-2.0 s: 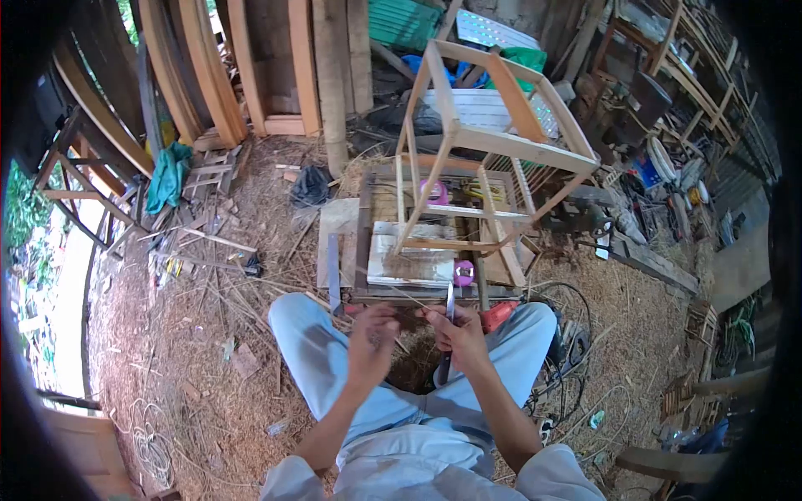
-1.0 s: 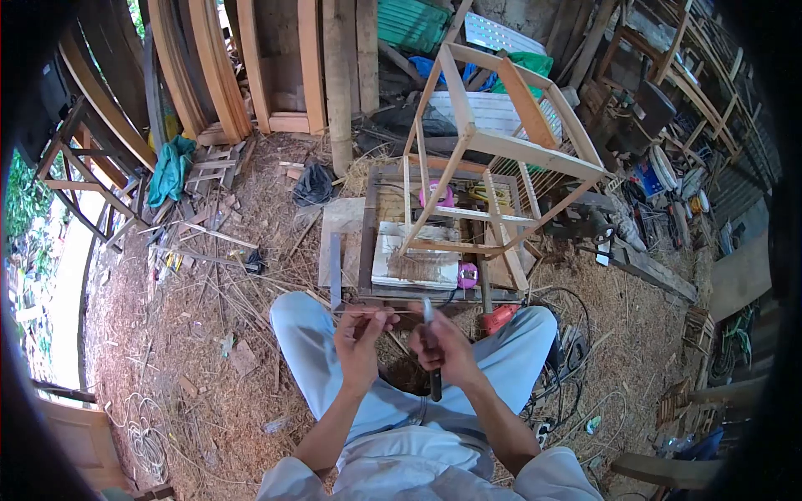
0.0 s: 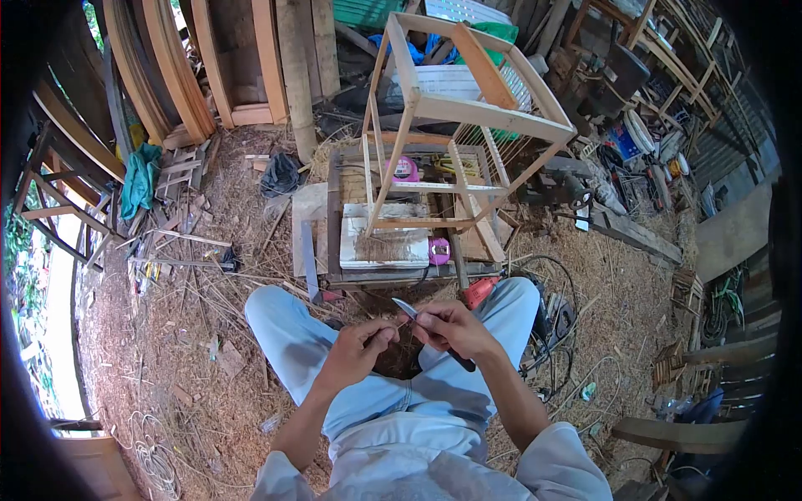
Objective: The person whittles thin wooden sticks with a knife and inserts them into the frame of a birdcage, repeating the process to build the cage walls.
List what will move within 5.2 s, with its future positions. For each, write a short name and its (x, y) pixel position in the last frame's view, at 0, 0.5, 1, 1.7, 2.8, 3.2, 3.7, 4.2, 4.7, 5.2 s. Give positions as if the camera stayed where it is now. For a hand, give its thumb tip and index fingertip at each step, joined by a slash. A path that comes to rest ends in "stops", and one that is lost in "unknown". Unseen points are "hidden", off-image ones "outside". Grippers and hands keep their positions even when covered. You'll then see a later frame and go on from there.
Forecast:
knife with dark handle: (435, 333) (479, 316) (446, 328) (436, 330) (505, 301) (487, 310) (476, 310) (477, 296) (500, 305) (447, 313)
thin wooden stick: (403, 324) (404, 303) (414, 326) (407, 322) (431, 320) (432, 315) (430, 316) (425, 298) (396, 294) (408, 302)
left hand: (394, 331)/(394, 334) (376, 328)/(381, 334) (396, 337)/(398, 339) (389, 323)/(391, 328) (376, 349)/(379, 350) (387, 343)/(387, 346) (390, 334)/(392, 343) (387, 327)/(387, 322) (341, 317)/(347, 313) (391, 316)/(395, 307)
right hand: (420, 311)/(405, 318) (473, 292)/(454, 283) (428, 309)/(416, 318) (424, 306)/(405, 295) (493, 269)/(481, 279) (478, 279)/(463, 282) (465, 285)/(452, 294) (469, 269)/(454, 270) (492, 259)/(474, 262) (435, 280)/(416, 281)

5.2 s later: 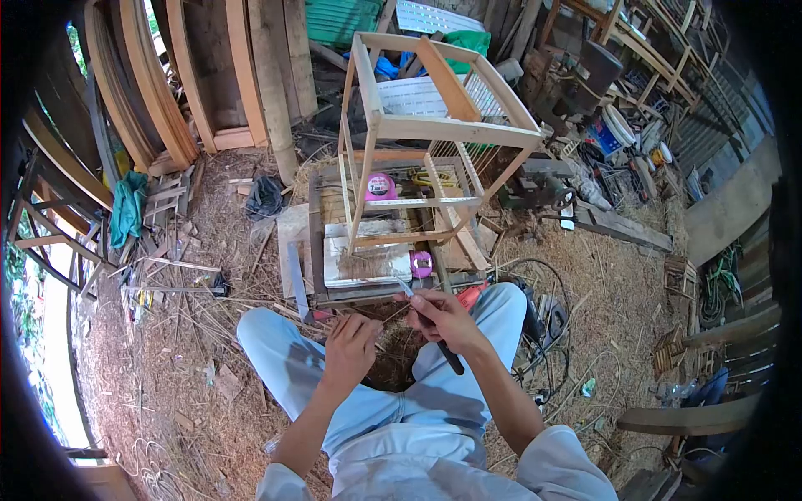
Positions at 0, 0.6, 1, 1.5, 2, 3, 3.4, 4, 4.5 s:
knife with dark handle: (430, 326) (414, 327) (433, 323) (469, 305) (468, 309) (526, 294) (451, 311) (501, 291) (428, 340)
thin wooden stick: (391, 317) (382, 322) (394, 331) (396, 329) (380, 308) (361, 317) (402, 315) (389, 330) (405, 328)
left hand: (376, 332)/(379, 323) (370, 329)/(371, 324) (370, 347)/(377, 338) (352, 353)/(359, 346) (347, 334)/(349, 330) (320, 351)/(325, 349) (363, 339)/(368, 331) (339, 357)/(347, 348) (391, 336)/(395, 327)
right hand: (415, 294)/(397, 296) (396, 300)/(383, 309) (412, 307)/(403, 319) (457, 274)/(446, 285) (446, 305)/(445, 302) (519, 258)/(505, 256) (438, 285)/(425, 294) (491, 259)/(481, 266) (418, 316)/(403, 312)

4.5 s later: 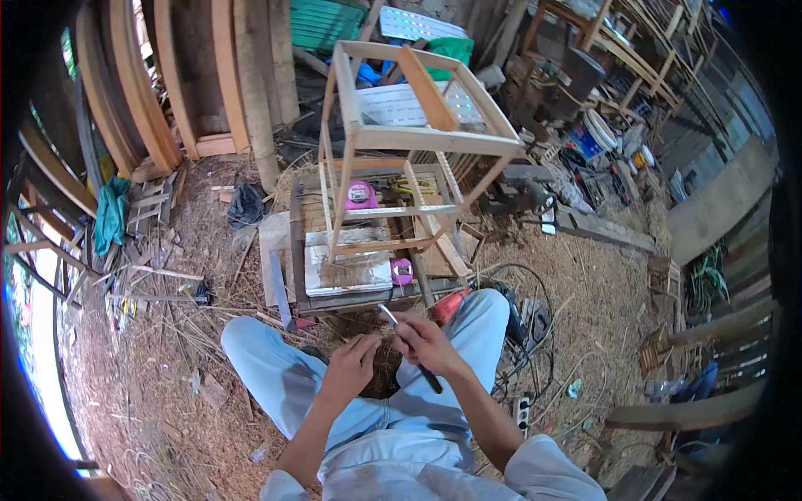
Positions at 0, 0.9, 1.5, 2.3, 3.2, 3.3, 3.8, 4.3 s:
knife with dark handle: (410, 347) (406, 346) (452, 324) (459, 302) (432, 302) (432, 299) (448, 286) (444, 292)
thin wooden stick: (387, 336) (381, 333) (391, 341) (217, 310) (375, 289) (376, 245) (335, 45) (369, 125)
left hand: (373, 343)/(377, 335) (372, 338)/(374, 333) (348, 359)/(355, 355) (276, 330)/(283, 325) (409, 297)/(407, 294) (406, 277)/(410, 273) (419, 192)/(422, 184) (414, 193)/(419, 185)
right hand: (399, 324)/(385, 320) (394, 321)/(377, 320) (439, 301)/(429, 311) (443, 297)/(439, 294) (407, 308)/(409, 298) (411, 305)/(411, 296) (454, 257)/(447, 253) (451, 268)/(444, 262)

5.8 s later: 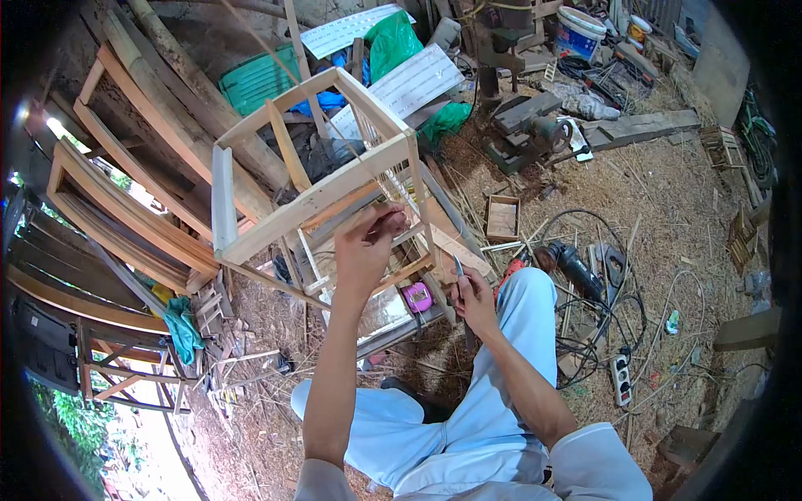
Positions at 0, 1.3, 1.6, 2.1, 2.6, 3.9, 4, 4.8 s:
thin wooden stick: (320, 106) (354, 163) (364, 165) (357, 151) (346, 144) (353, 157) stops
left hand: (394, 218)/(397, 207) (405, 228)/(404, 219) (422, 260)/(408, 251) (412, 241)/(404, 234) (413, 254)/(410, 246) (418, 254)/(418, 249) (418, 255)/(418, 249) (412, 257)/(411, 251)

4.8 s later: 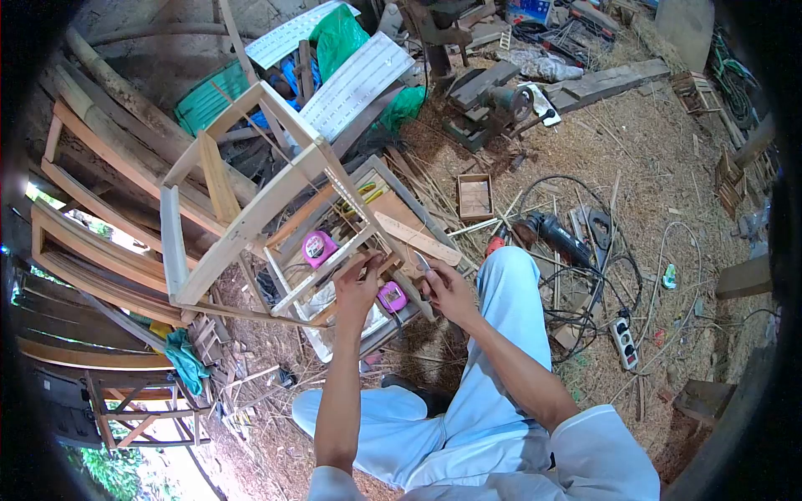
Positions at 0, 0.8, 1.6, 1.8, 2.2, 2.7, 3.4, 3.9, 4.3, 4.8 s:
knife with dark handle: (439, 284) (439, 285) (434, 270) (422, 245) (391, 222) (239, 194) (131, 233) (144, 246) (122, 258) (120, 277)
thin wooden stick: (297, 170) (299, 175) (308, 178) (290, 183) (246, 196) (171, 224) (102, 271) (107, 279) (109, 282) (95, 282)
wooden birdcage frame: (286, 212) (286, 212) (286, 212) (286, 212) (295, 228) (264, 258) (256, 282) (257, 290) stops
left hand: (376, 259)/(373, 252) (378, 255)/(376, 249) (379, 260)/(380, 252) (380, 262)/(381, 252) (243, 207)/(216, 198) (126, 195)/(130, 191) (97, 264)/(105, 256) (102, 274)/(107, 269) stops
right hand: (428, 270)/(420, 265) (428, 267)/(420, 264) (420, 242)/(413, 239) (404, 221)/(396, 213) (352, 210)/(352, 201) (211, 220)/(219, 199) (130, 265)/(131, 245) (144, 278)/(143, 257) (119, 280)/(115, 267) (116, 292)/(119, 280)

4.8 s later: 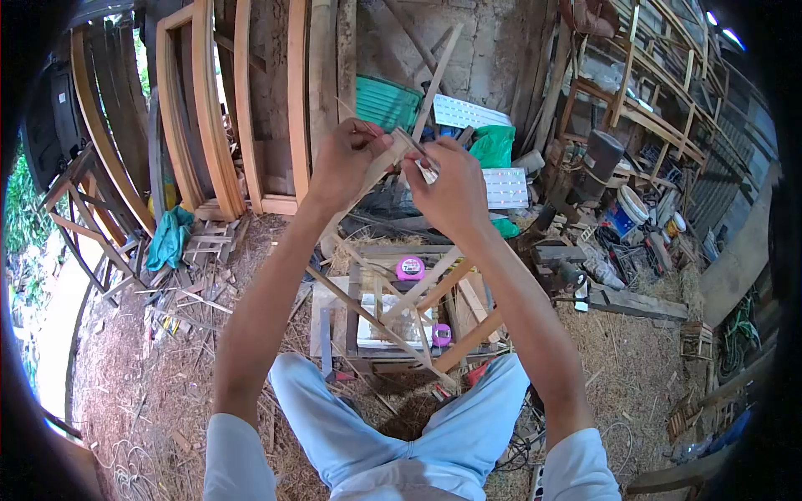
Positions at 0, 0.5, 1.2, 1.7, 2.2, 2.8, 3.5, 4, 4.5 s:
knife with dark handle: (430, 164) (462, 162) (495, 169) (500, 169) (506, 170) (470, 173) (476, 182) (471, 179) (469, 178)
thin wooden stick: (368, 129) (409, 148) (447, 176) (452, 176) (449, 169) (436, 154) (426, 153) stops
wooden birdcage frame: (411, 257) (434, 261) (445, 264) (450, 260) (443, 261) (436, 266) stops
left hand: (390, 137)/(381, 134) (429, 134)/(421, 135) (464, 147)/(457, 148) (470, 156)/(467, 151) (451, 128)/(445, 134) (439, 136)/(434, 132) (433, 135)/(428, 129) (429, 133)/(424, 129) (427, 136)/(421, 133)
right hand: (411, 163)/(418, 161) (446, 163)/(455, 166) (469, 168)/(476, 166) (476, 162)/(479, 159) (480, 168)/(479, 155) (454, 167)/(465, 167) (466, 168)/(471, 168) (458, 165)/(466, 166) (459, 168)/(464, 168)

